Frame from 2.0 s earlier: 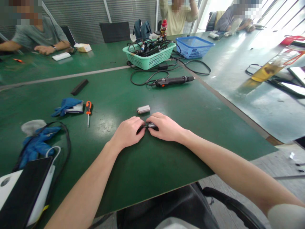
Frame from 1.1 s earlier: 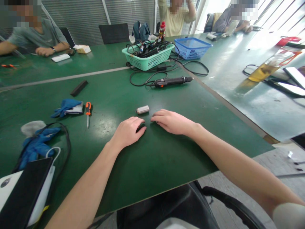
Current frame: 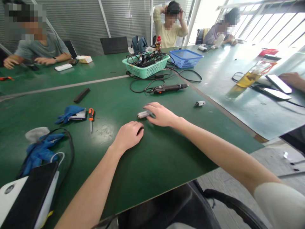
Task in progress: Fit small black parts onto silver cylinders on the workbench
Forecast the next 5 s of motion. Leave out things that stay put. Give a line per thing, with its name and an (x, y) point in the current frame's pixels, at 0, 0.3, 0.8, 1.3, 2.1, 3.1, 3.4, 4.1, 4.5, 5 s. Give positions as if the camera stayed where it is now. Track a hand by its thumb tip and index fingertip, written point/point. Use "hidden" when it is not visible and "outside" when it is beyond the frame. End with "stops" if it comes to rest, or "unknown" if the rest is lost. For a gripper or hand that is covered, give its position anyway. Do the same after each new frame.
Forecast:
silver cylinder with black end: (143, 114) (143, 117) (149, 127) stops
right hand: (150, 117)/(145, 109) (141, 121)/(140, 118) (148, 131)/(142, 123) (150, 129)/(144, 124) (150, 129)/(145, 125) stops

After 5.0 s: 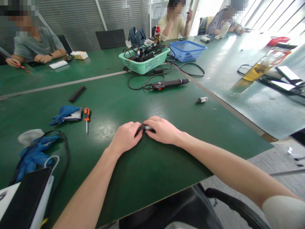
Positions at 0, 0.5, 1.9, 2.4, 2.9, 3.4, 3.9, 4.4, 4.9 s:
silver cylinder with black end: (148, 127) (148, 127) (148, 128) (148, 129) (148, 129) (154, 117) (185, 95) hidden hidden
right hand: (148, 131)/(143, 127) (147, 131)/(143, 127) (148, 131)/(142, 128) (148, 132)/(142, 129) (148, 132)/(141, 130) (157, 119)/(152, 119) (186, 97)/(181, 95) (196, 101)/(192, 98) (145, 121)/(141, 121)

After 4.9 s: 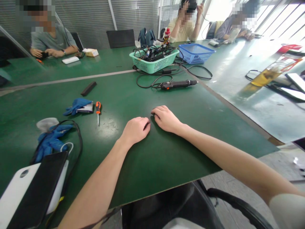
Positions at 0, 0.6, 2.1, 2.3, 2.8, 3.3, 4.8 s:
left hand: (149, 125)/(147, 126) (150, 124)/(148, 126) (152, 122)/(156, 111) (153, 122)/(156, 111) (152, 122)/(155, 111) (152, 122)/(154, 119) (157, 128)/(154, 130)
right hand: (157, 115)/(151, 115) (157, 117)/(152, 112) (164, 122)/(159, 120) (163, 126)/(159, 123) (163, 129)/(158, 124) stops

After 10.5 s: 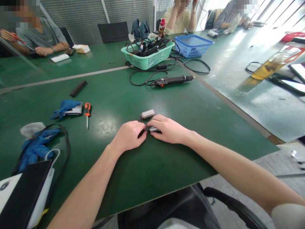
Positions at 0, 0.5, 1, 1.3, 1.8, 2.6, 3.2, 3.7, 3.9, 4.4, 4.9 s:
silver cylinder with black end: (153, 129) (151, 126) (188, 104) (207, 99) stops
silver cylinder with black end: (148, 114) (148, 114) (148, 114) (148, 114) (148, 114) (147, 128) (148, 129) (150, 129) stops
right hand: (153, 133)/(147, 129) (154, 132)/(145, 132) (194, 107)/(183, 104) (213, 101)/(203, 97) (173, 114)/(164, 106) (144, 135)/(139, 128) (146, 134)/(140, 127) (148, 132)/(143, 127) stops

